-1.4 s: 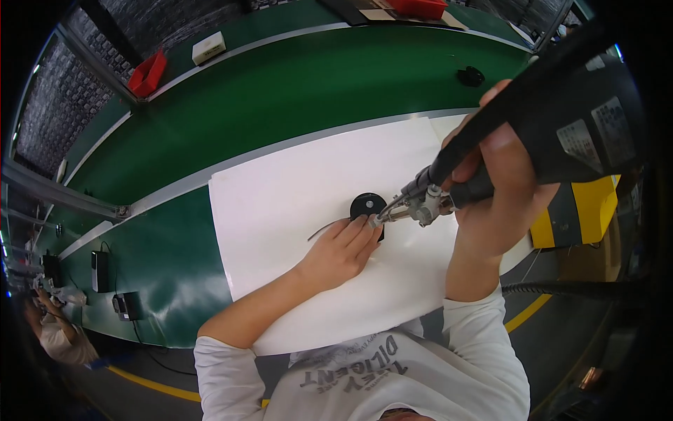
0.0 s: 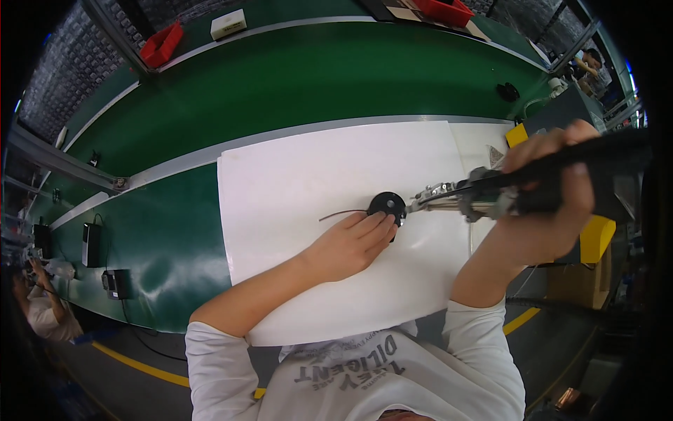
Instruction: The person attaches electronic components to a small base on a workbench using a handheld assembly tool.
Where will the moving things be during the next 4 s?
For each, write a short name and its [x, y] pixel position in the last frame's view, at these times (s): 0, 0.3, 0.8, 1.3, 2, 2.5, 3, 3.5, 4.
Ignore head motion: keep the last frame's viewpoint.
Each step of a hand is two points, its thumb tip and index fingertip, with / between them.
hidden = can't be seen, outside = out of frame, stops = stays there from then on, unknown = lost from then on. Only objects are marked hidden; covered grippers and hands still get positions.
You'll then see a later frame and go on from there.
black electric screwdriver: [536, 193] [544, 187] [528, 193] [524, 191] [522, 189] [513, 177] [555, 193] [529, 180] [524, 171]
round black base with wire: [386, 212] [403, 224] [405, 221] [403, 219] [401, 218] [405, 217] [315, 120] [275, 51] [275, 51]
round black base with wire: [95, 159] [95, 159] [95, 159] [95, 159] [95, 159] [95, 159] [95, 159] [95, 159] [115, 102]
left hand: [379, 240]/[390, 224] [387, 259]/[395, 245] [384, 250]/[396, 240] [383, 252]/[396, 240] [384, 252]/[397, 241] [384, 251]/[398, 241] [313, 162]/[299, 131] [145, 146]/[130, 141] [132, 154]/[128, 154]
right hand: [569, 154]/[558, 119] [568, 157]/[558, 119] [542, 155]/[534, 123] [542, 152]/[529, 117] [538, 156]/[530, 121] [526, 137]/[516, 106] [595, 179]/[584, 137] [559, 167]/[563, 142] [543, 159]/[569, 144]

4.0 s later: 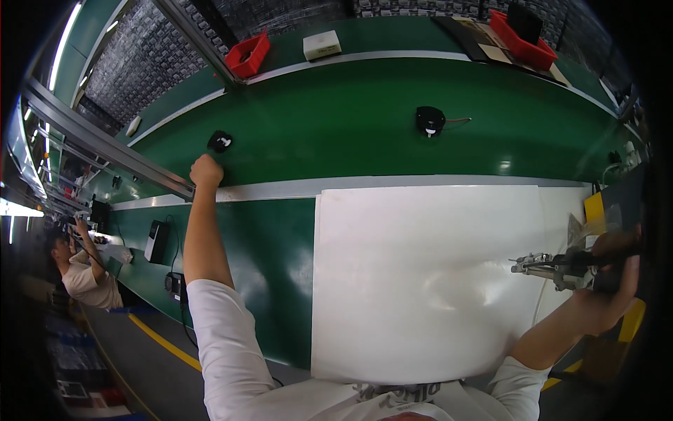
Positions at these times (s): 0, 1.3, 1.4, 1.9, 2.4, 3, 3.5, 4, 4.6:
black electric screwdriver: [597, 269] [634, 293] [622, 306] [611, 314] [611, 301] [608, 312] [606, 312] stops
round black base with wire: [220, 141] [495, 298] [489, 294] [485, 290] stops
left hand: [214, 164]/[210, 163] [462, 311]/[478, 298] [462, 310]/[477, 296] [462, 312]/[472, 300] [460, 311]/[475, 297] [461, 311]/[471, 302] stops
right hand: [613, 261]/[635, 250] [624, 284]/[636, 248] [622, 288]/[635, 250] [617, 294]/[626, 243] [607, 285]/[617, 251] [611, 292]/[617, 245] [613, 290]/[619, 241] [609, 291]/[615, 244] [614, 298]/[611, 242]

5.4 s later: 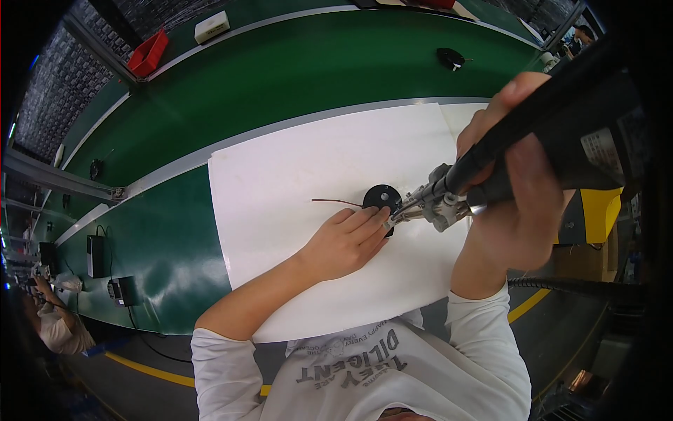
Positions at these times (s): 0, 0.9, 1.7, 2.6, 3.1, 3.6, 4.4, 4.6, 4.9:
black electric screwdriver: [531, 171] [528, 171] [568, 178] [537, 156] [539, 169] [537, 159] [545, 157] [551, 164] [564, 159]
round black base with wire: [382, 204] [382, 204] [398, 212] [399, 213] [394, 192] [271, 48] stops
round black base with wire: [96, 168] [96, 168] [96, 168] [96, 168] [96, 168] [96, 168] [211, 131] [318, 198] [367, 215]
left hand: [382, 240]/[384, 227] [381, 240]/[386, 227] [378, 244]/[391, 230] [374, 245]/[394, 229] [368, 229]/[381, 200] [166, 135]/[154, 129] [232, 141]/[236, 145] [301, 199]/[304, 203] [340, 240]/[353, 214]
right hand: [541, 136]/[497, 74] [587, 165]/[503, 69] [593, 150]/[576, 97] [533, 121]/[511, 71] [584, 156]/[569, 106] [587, 138]/[569, 90] [572, 133]/[563, 91] [573, 131]/[561, 86] [570, 124]/[553, 81]

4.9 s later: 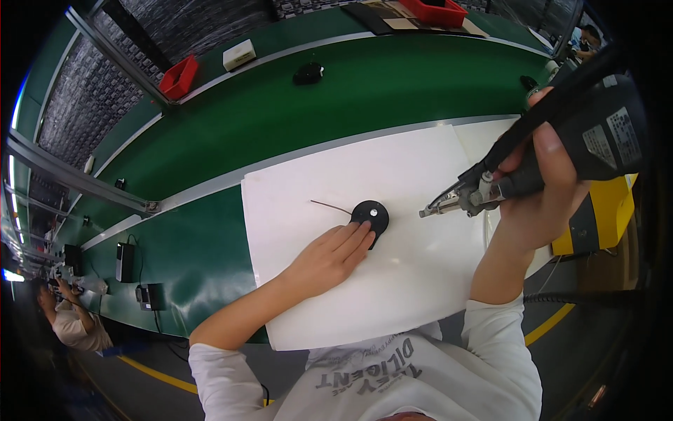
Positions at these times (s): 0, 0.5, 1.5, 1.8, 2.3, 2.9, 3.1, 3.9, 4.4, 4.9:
black electric screwdriver: [542, 163] [529, 170] [534, 174] [537, 178] [516, 176] [499, 153] [520, 169] [529, 162] [521, 156] [529, 142]
round black base with wire: [369, 221] [400, 214] [406, 224] [419, 235] [422, 236] [423, 236] [414, 223] [327, 70] stops
round black base with wire: [120, 183] [120, 183] [120, 183] [120, 183] [120, 183] [120, 183] [120, 183] [120, 183] [150, 161] [280, 171]
left hand: [360, 254]/[371, 231] [395, 249]/[409, 226] [395, 251]/[409, 233] [401, 258]/[412, 247] [401, 257]/[414, 246] [399, 259]/[413, 247] [391, 247]/[399, 225] [231, 150]/[220, 143] [169, 171]/[163, 179] [233, 164]/[239, 179]
right hand: [541, 130]/[529, 94] [536, 139]/[516, 99] [544, 141]/[532, 106] [546, 147]/[535, 106] [522, 138]/[506, 101] [485, 127]/[482, 103] [525, 138]/[526, 114] [556, 131]/[546, 100] [555, 140]/[544, 103] [546, 108]/[540, 88]

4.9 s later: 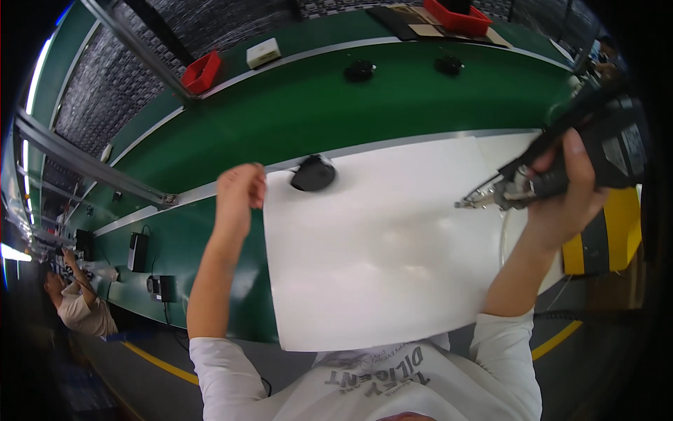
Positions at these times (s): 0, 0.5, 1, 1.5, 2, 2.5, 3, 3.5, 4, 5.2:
black electric screwdriver: [563, 168] [578, 181] [559, 193] [550, 196] [553, 190] [559, 199] [547, 195] [574, 206] [583, 198] [587, 199]
round black base with wire: [313, 175] [396, 245] [432, 228] [422, 217] [421, 225] [437, 242] [429, 241] [384, 216] [296, 83] [296, 83]
left hand: [258, 161]/[264, 177] [342, 246]/[348, 223] [418, 255]/[426, 237] [416, 257]/[426, 243] [414, 256]/[425, 241] [420, 267]/[433, 257] [419, 268]/[432, 257] [402, 230]/[413, 217] [380, 207]/[371, 173] unknown
right hand: [582, 137]/[577, 114] [577, 151]/[570, 121] [559, 162]/[548, 126] [555, 157]/[538, 123] [554, 163]/[544, 126] [561, 162]/[551, 126] [546, 160]/[537, 122] [605, 184]/[593, 135] [590, 163]/[589, 125] [580, 172]/[572, 127]

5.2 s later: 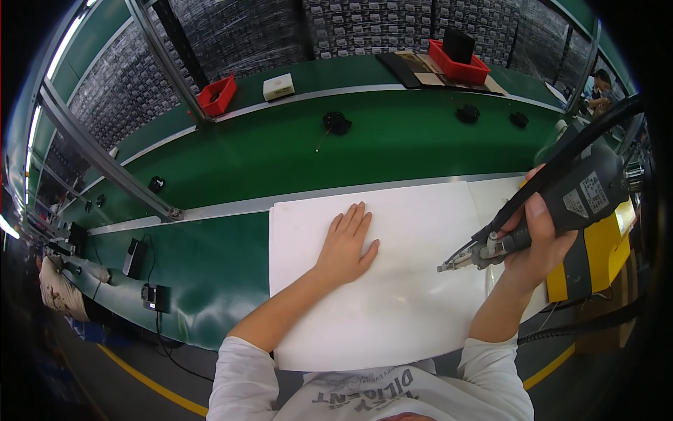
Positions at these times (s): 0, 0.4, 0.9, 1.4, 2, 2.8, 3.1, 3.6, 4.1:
black electric screwdriver: [547, 218] [540, 213] [538, 217] [533, 221] [530, 221] [522, 214] [522, 214] [520, 215] [528, 217]
round black base with wire: [157, 184] [157, 184] [157, 184] [157, 184] [157, 184] [157, 184] [157, 184] [157, 184] [259, 186]
right hand: [537, 197]/[535, 165] [532, 194]/[530, 164] [535, 195]/[534, 163] [539, 192]/[537, 163] [530, 198]/[529, 166] [531, 187]/[525, 154] [535, 186]/[527, 158] [530, 189]/[525, 160] [532, 189]/[533, 161]

